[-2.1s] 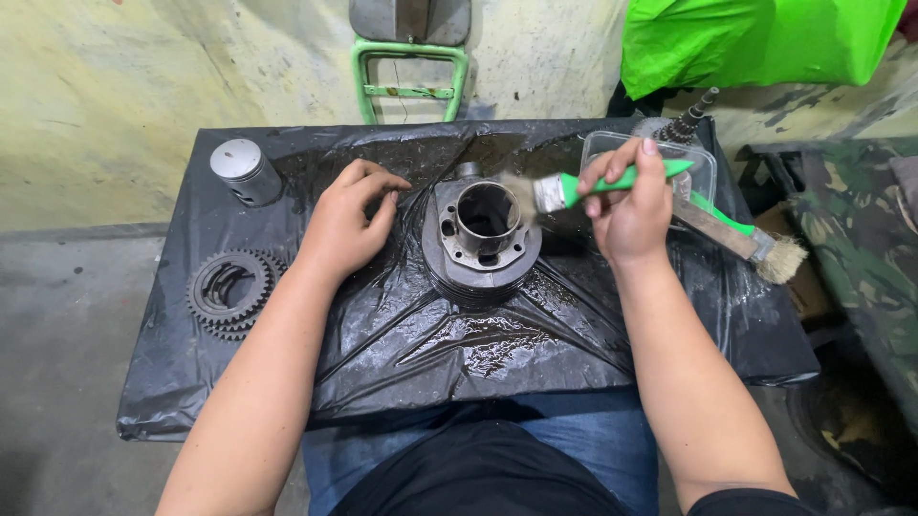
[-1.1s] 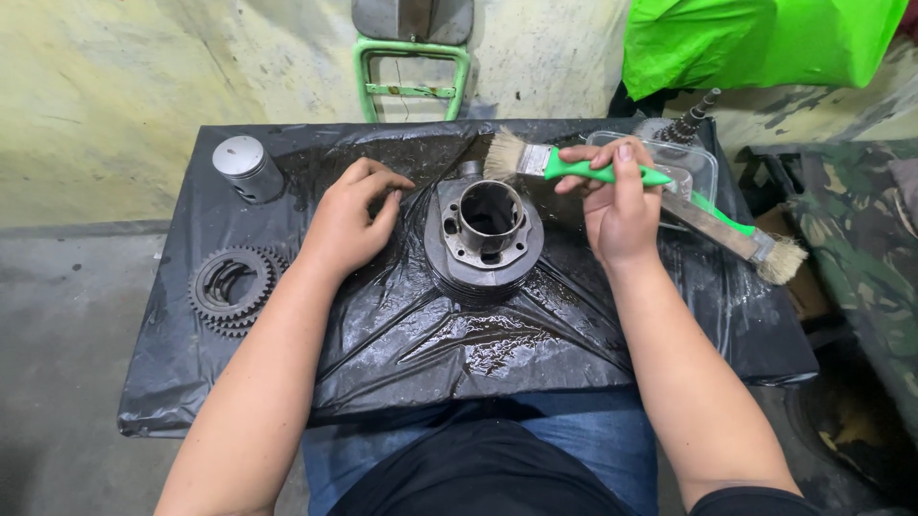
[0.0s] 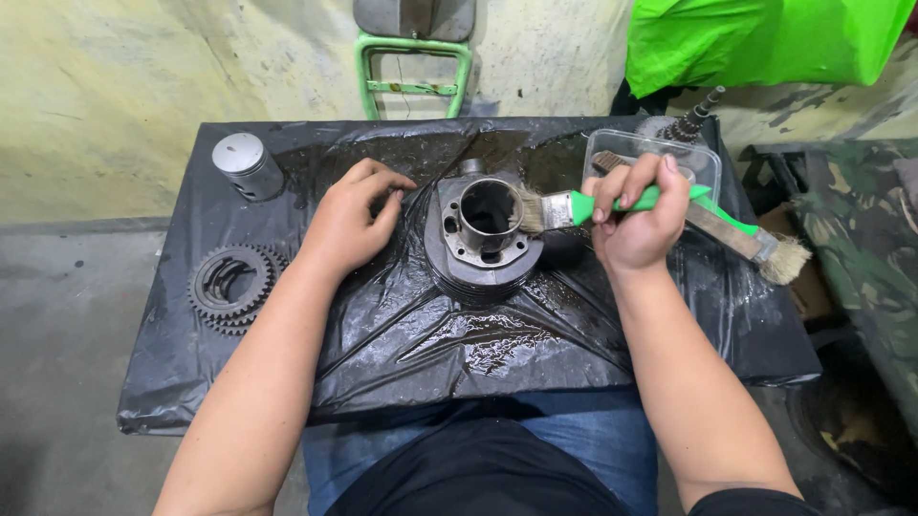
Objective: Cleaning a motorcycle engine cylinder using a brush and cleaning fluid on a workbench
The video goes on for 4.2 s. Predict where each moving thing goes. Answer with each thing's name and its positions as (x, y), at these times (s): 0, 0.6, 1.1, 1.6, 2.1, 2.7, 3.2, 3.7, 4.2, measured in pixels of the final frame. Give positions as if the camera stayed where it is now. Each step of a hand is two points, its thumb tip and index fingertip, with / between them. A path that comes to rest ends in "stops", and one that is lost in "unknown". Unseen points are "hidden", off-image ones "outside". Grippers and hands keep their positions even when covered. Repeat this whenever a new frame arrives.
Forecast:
green-handled paintbrush: (602, 205) (605, 193) (606, 170) (622, 178) (560, 142) (451, 125) (464, 130) (545, 116) (592, 125)
right hand: (671, 158)/(630, 202) (687, 145)/(643, 184) (692, 139)/(643, 172) (697, 132)/(661, 172) (592, 105)/(579, 121) (422, 93)/(457, 121) (438, 97)/(451, 119) (570, 45)/(574, 72) (642, 58)/(621, 94)

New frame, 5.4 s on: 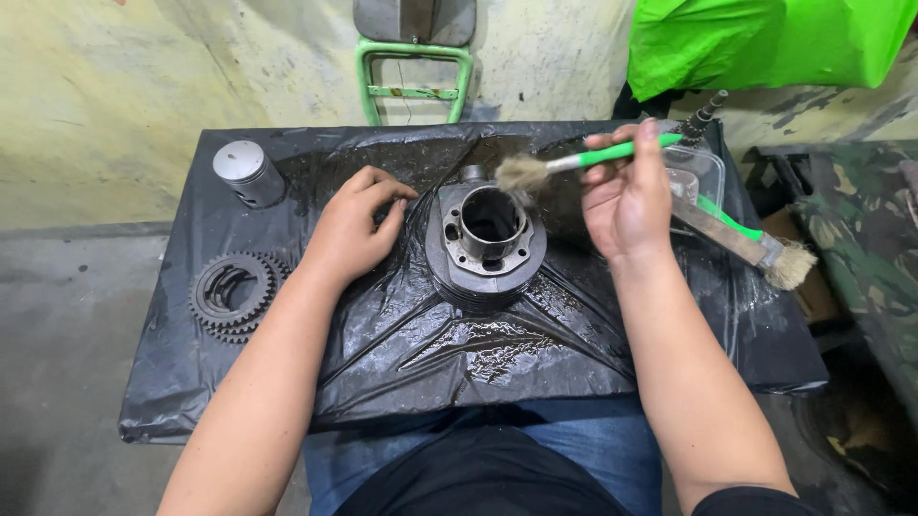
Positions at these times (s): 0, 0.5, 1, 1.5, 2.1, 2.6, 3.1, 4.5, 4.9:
green-handled paintbrush: (591, 158) (604, 152) (568, 167) (577, 157) (601, 165) (578, 170) (580, 165) (588, 170) (580, 170)
right hand: (655, 125)/(619, 139) (660, 123)/(627, 137) (617, 149)/(595, 146) (636, 138)/(608, 117) (662, 124)/(633, 138) (643, 134)/(614, 145) (648, 135)/(616, 143) (646, 123)/(619, 152) (631, 135)/(612, 156)

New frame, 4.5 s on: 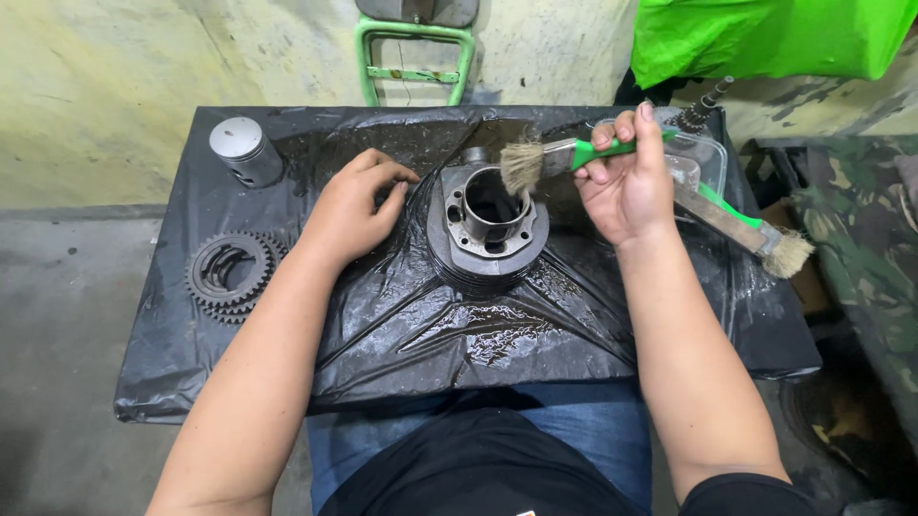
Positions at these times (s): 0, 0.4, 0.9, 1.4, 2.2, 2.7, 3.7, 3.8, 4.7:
green-handled paintbrush: (591, 152) (583, 153) (599, 142) (596, 143) (584, 150) (603, 147) (587, 168) (603, 168) (615, 168)
right hand: (651, 105)/(623, 135) (636, 117)/(616, 138) (651, 118)/(634, 133) (648, 114)/(629, 129) (633, 117)/(611, 134) (651, 122)/(637, 133) (642, 122)/(630, 146) (659, 116)/(646, 145) (676, 118)/(657, 166)

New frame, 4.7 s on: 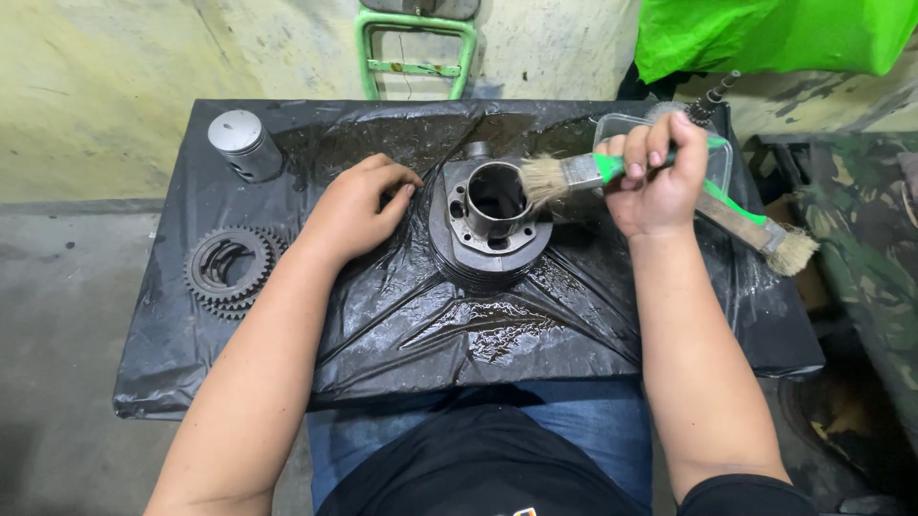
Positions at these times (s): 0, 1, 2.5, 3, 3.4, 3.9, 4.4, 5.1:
green-handled paintbrush: (620, 165) (613, 140) (533, 152) (601, 100) (591, 143) (542, 141) (449, 157) (408, 182)
left hand: (410, 190)/(416, 184) (413, 194)/(417, 187) (408, 192)/(420, 187) (409, 192)/(421, 187) (414, 190)/(420, 184) (408, 189)/(419, 184) (399, 178)/(409, 173) (394, 174)/(394, 186)
right hand: (682, 114)/(662, 163) (700, 122)/(648, 134) (529, 98)/(537, 121) (637, 52)/(632, 78) (638, 91)/(608, 128) (560, 97)/(553, 131) (421, 116)/(441, 165) (377, 176)/(400, 190)

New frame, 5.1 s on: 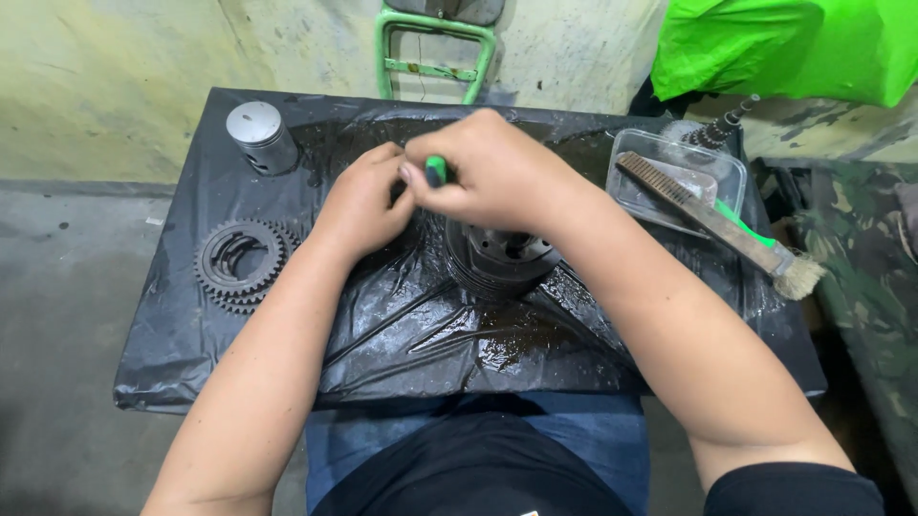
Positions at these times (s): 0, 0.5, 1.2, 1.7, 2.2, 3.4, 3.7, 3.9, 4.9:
green-handled paintbrush: (438, 183) (501, 255) (626, 192) (552, 141) (502, 136) (448, 177) (428, 177) (439, 184) (671, 167)
left hand: (415, 174)/(413, 186) (423, 182)/(429, 174) (426, 187)/(438, 182) (424, 189)/(435, 183) (422, 187)/(433, 182) (413, 180)/(421, 180) (409, 198)/(411, 187) (410, 196)/(412, 182) (427, 179)/(440, 178)
right hand: (407, 176)/(428, 190) (476, 238)/(504, 274) (664, 137)/(638, 186) (570, 86)/(551, 133) (491, 80)/(499, 139) (408, 164)/(422, 181) (401, 176)/(414, 184) (409, 183)/(424, 199) (656, 128)/(658, 156)

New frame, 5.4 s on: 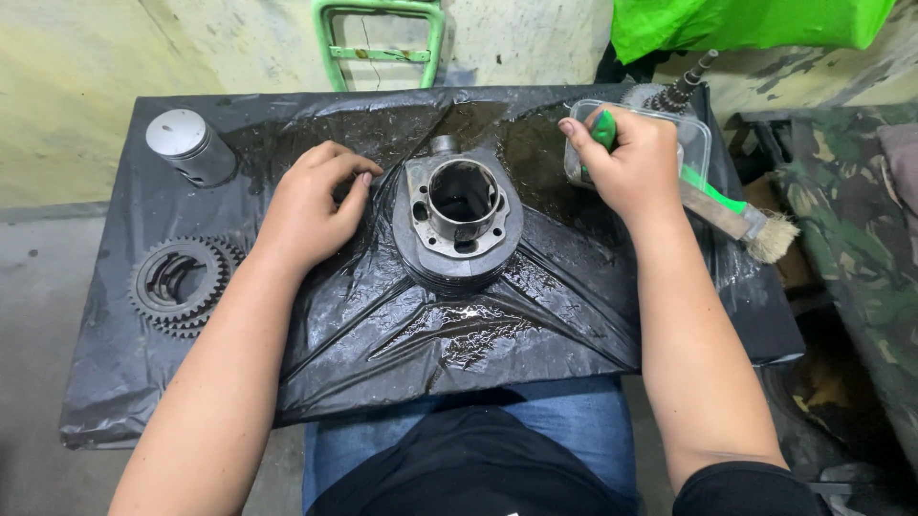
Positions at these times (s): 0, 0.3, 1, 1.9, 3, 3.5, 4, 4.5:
green-handled paintbrush: (602, 140) (606, 141) (638, 134) (627, 130) (592, 167) (576, 161) (589, 172) (594, 180)
right hand: (571, 122)/(589, 146) (587, 111)/(593, 133) (667, 83)/(655, 88) (693, 99)/(661, 101) (640, 112)/(612, 149) (620, 124)/(597, 163) (633, 115)/(613, 162) (634, 124)/(611, 168)

